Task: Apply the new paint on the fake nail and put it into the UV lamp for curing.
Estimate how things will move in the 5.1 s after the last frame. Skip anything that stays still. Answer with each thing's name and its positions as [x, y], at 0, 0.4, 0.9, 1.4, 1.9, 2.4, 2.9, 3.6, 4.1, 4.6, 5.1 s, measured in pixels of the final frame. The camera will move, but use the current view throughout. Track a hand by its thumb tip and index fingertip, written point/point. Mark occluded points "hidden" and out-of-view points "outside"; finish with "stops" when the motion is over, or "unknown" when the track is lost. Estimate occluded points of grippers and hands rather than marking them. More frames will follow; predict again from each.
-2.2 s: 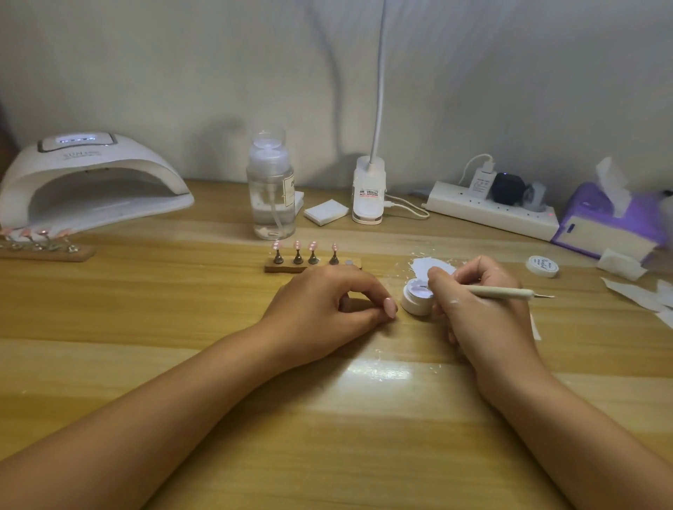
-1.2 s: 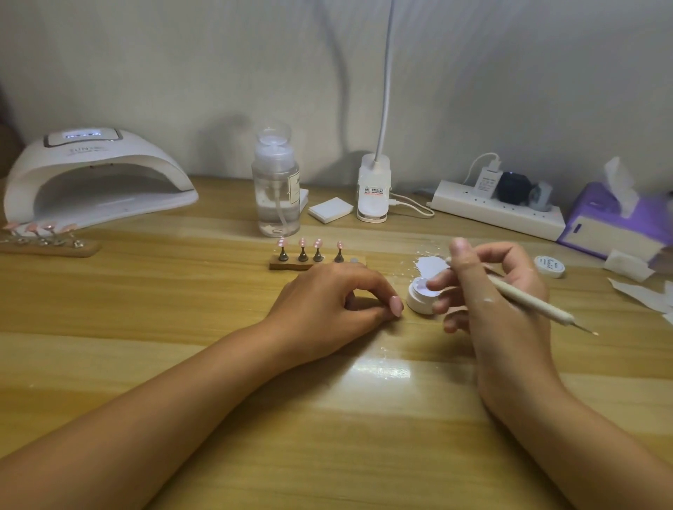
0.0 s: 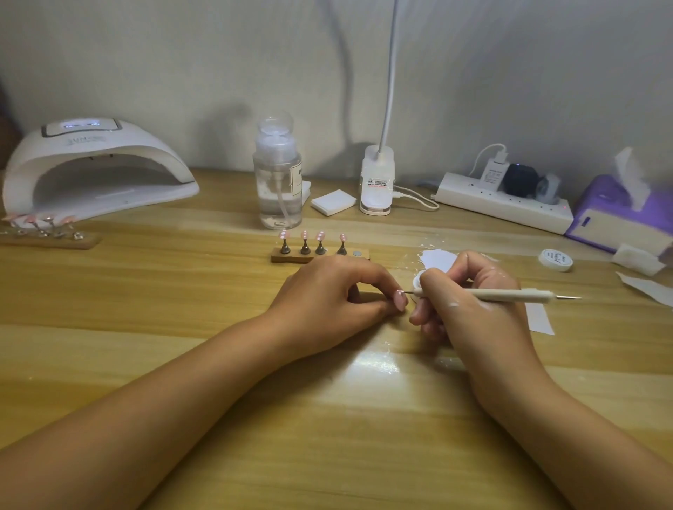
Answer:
white dotting tool: [491, 294] [492, 295] [491, 295] [491, 295] [529, 298] [507, 269] [515, 279] [491, 300] stops
left hand: [395, 306]/[401, 302] [399, 305]/[404, 303] [398, 304]/[403, 305] [398, 304]/[403, 304] [404, 309]/[402, 304] stops
right hand: [420, 279]/[442, 292] [419, 276]/[444, 292] [419, 279]/[442, 293] [419, 279]/[441, 294] [448, 252]/[473, 274] [459, 247]/[472, 271] [451, 243]/[462, 266] [422, 282]/[444, 291] stops

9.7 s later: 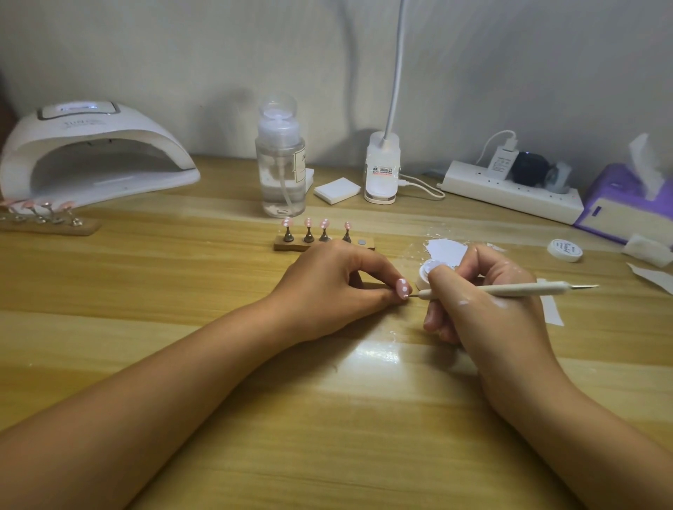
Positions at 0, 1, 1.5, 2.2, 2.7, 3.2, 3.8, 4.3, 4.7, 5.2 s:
white dotting tool: [503, 290] [501, 290] [505, 290] [617, 211] [574, 315] [513, 284] [527, 296] [542, 307] [537, 302] [504, 304]
small white wipe: [548, 305] [548, 305] [548, 305] [548, 305] [534, 302] [461, 295] [486, 289] [470, 288] [495, 276] [451, 275]
left hand: [406, 292]/[407, 290] [405, 293]/[407, 291] [405, 294]/[407, 292] [406, 295]/[411, 291] [404, 297]/[409, 293] [411, 294]/[408, 290] [385, 266]/[388, 247] [451, 273]/[461, 284] [463, 267]/[479, 279] [415, 302]/[399, 278]
right hand: [427, 273]/[453, 295] [427, 277]/[450, 295] [432, 273]/[455, 288] [569, 163]/[533, 192] [532, 316]/[530, 308] [458, 286]/[463, 268] [457, 302]/[478, 275] [474, 280]/[469, 280] [475, 290]/[476, 272] [446, 295]/[453, 288]

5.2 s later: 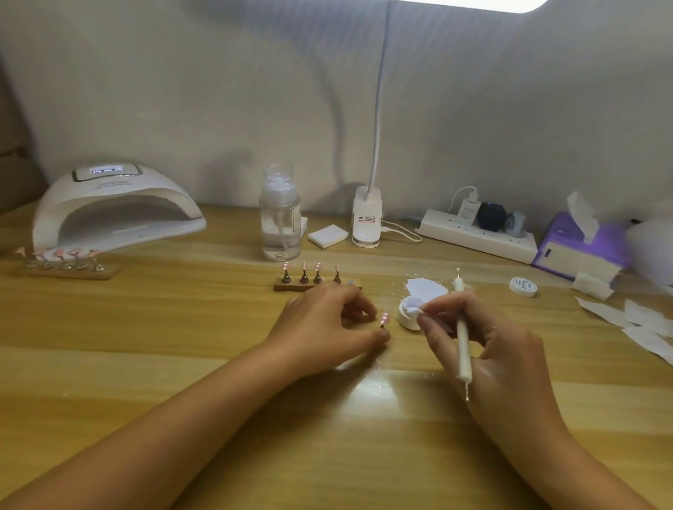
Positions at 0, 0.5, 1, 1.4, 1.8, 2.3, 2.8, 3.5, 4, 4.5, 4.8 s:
white dotting tool: [463, 333] [431, 337] [436, 337] [434, 338] [433, 339] [430, 343] [434, 342] [489, 294] [465, 332] stops
small white wipe: [417, 310] [397, 318] [400, 322] [399, 324] [399, 325] [398, 328] [402, 325] [516, 347] stops
left hand: [395, 334]/[382, 314] [389, 327]/[389, 327] stops
right hand: [419, 327]/[423, 321] [394, 322]/[399, 326] [395, 330]/[405, 326] [395, 329]/[404, 330] [394, 334]/[402, 332] [391, 337]/[400, 336] [394, 332]/[406, 332] [463, 261]/[464, 261] [407, 317]/[426, 332] stops

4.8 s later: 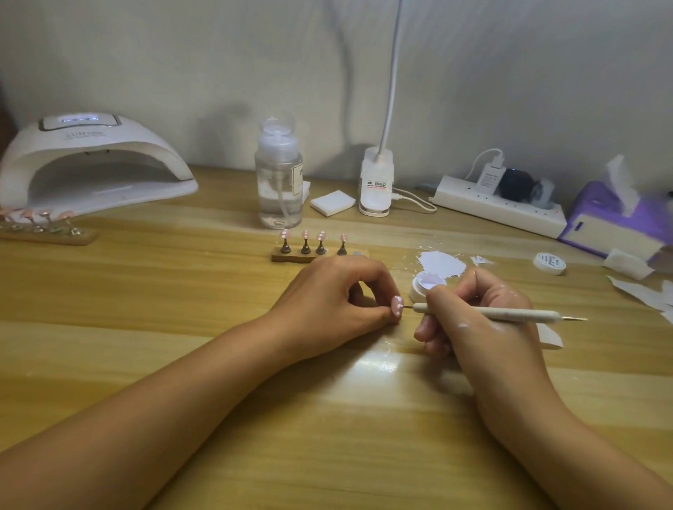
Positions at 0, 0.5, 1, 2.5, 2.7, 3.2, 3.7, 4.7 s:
white dotting tool: [494, 313] [492, 313] [491, 314] [536, 313] [533, 312] [556, 307] [590, 294] [475, 325]
pink fake nail on a metal stand: [396, 307] [397, 307] [397, 306] [367, 240] [362, 239] stops
left hand: [400, 314]/[398, 309] [401, 311]/[398, 309] [401, 311]/[397, 309] [381, 243]/[371, 240] [376, 244]/[366, 239] [376, 239]/[369, 208] [449, 317]/[417, 266] [292, 260]/[288, 222]
right hand: [424, 294]/[444, 313] [423, 292]/[440, 314] [423, 290]/[442, 313] [447, 280]/[473, 318] [446, 278]/[471, 318] [449, 266]/[464, 299] [562, 285]/[538, 267] [374, 254]/[394, 227]

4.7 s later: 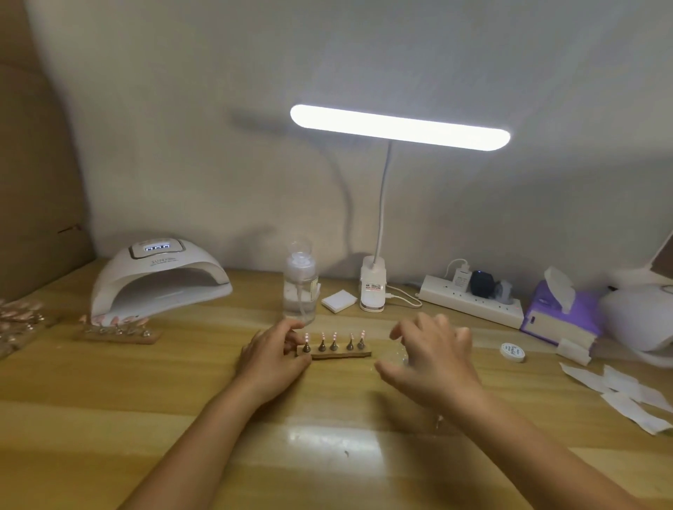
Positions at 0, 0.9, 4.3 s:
pink fake nail on a metal stand: [362, 339] [396, 326] hidden
wooden holder with a row of fake nails: [334, 352] [361, 334] hidden
left hand: [310, 354]/[306, 323] [329, 343]/[331, 311] outside/[667, 404]
right hand: [373, 351]/[387, 328] [390, 341]/[395, 329] unknown

